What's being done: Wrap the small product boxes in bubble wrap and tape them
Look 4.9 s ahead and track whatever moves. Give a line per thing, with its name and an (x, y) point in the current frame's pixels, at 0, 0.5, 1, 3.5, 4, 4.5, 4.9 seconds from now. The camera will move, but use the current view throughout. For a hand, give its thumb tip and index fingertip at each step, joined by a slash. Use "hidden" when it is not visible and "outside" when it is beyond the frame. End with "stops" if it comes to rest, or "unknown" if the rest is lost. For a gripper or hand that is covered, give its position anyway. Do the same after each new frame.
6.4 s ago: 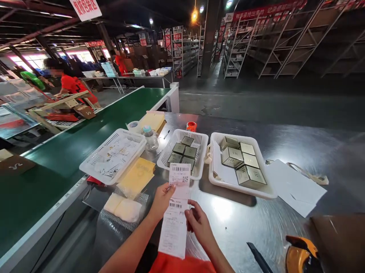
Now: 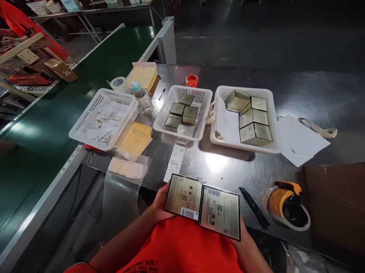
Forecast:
small gold product box: (184, 197) (185, 196) (194, 202) (192, 187) (192, 187) (192, 187) (195, 190)
large gold product box: hidden hidden (231, 218) hidden hidden (218, 202) (214, 194)
left hand: (176, 186)/(184, 190) (177, 185)/(184, 192) (184, 180)/(192, 181) (173, 167)/(175, 158) (173, 167)/(176, 158) (173, 166)/(175, 157) (198, 200)/(196, 173)

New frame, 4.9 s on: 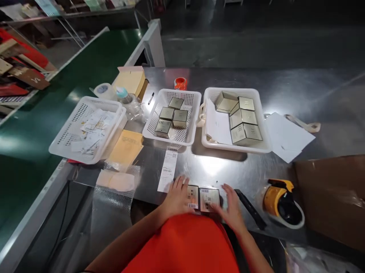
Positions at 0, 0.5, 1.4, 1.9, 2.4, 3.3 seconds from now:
small gold product box: (189, 198) (190, 185) (193, 184) (193, 187) (193, 187) (228, 165)
large gold product box: (209, 200) (211, 194) (209, 192) (210, 192) (209, 191) (252, 173)
left hand: (193, 208)/(189, 179) (193, 198)/(193, 174) (188, 196)/(196, 173) (190, 199)/(195, 175) (186, 202)/(196, 175) (166, 136)/(164, 129)
right hand: (213, 200)/(218, 187) (212, 206)/(209, 183) (212, 206)/(203, 178) (200, 199)/(202, 177) (195, 197)/(198, 177) (235, 171)/(240, 156)

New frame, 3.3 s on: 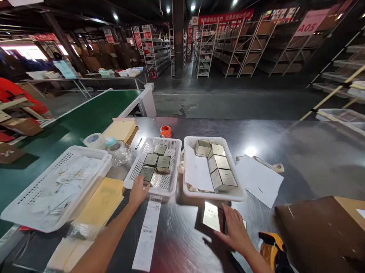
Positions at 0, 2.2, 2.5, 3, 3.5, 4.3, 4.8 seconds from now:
small gold product box: (146, 175) (162, 247) (164, 249) (166, 248) (167, 257) (165, 259) (164, 256)
large gold product box: (224, 180) (199, 251) (193, 264) (188, 262) (190, 266) (190, 264) (194, 267)
left hand: (148, 184)/(146, 175) (157, 252)/(145, 227) (167, 267)/(152, 236) (170, 272)/(159, 237) outside/(171, 236) outside/(163, 240) (161, 269)/(160, 243)
right hand: (219, 223)/(221, 204) (206, 255)/(209, 230) (199, 271)/(207, 240) outside/(201, 239) outside/(196, 242) outside/(197, 242) outside/(202, 246)

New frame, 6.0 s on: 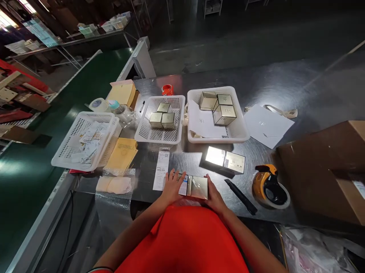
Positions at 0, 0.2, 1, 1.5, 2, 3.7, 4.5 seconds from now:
large gold product box: (198, 187) (200, 188) (207, 190) (209, 187) (214, 197) (205, 180) (205, 186)
left hand: (182, 196)/(185, 173) (184, 197)/(185, 172) (200, 201)/(198, 169) (207, 205)/(199, 169) (206, 204)/(200, 179) unknown
right hand: (199, 199)/(205, 175) (203, 198)/(209, 175) (213, 182)/(205, 193) (215, 188)/(211, 187) (225, 190)/(217, 190) (216, 200)/(214, 171) (210, 196)/(214, 174)

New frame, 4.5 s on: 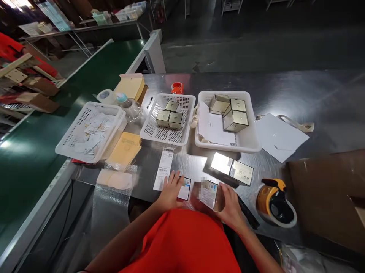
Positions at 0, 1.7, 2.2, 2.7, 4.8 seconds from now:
small gold product box: (182, 188) (183, 190) (182, 189) (181, 188) (200, 179)
large gold product box: (208, 194) (209, 195) (204, 194) (199, 194) (197, 210)
left hand: (185, 206)/(186, 177) (192, 205)/(193, 178) (190, 206)/(192, 178) (190, 205)/(193, 179) (180, 182)/(183, 177)

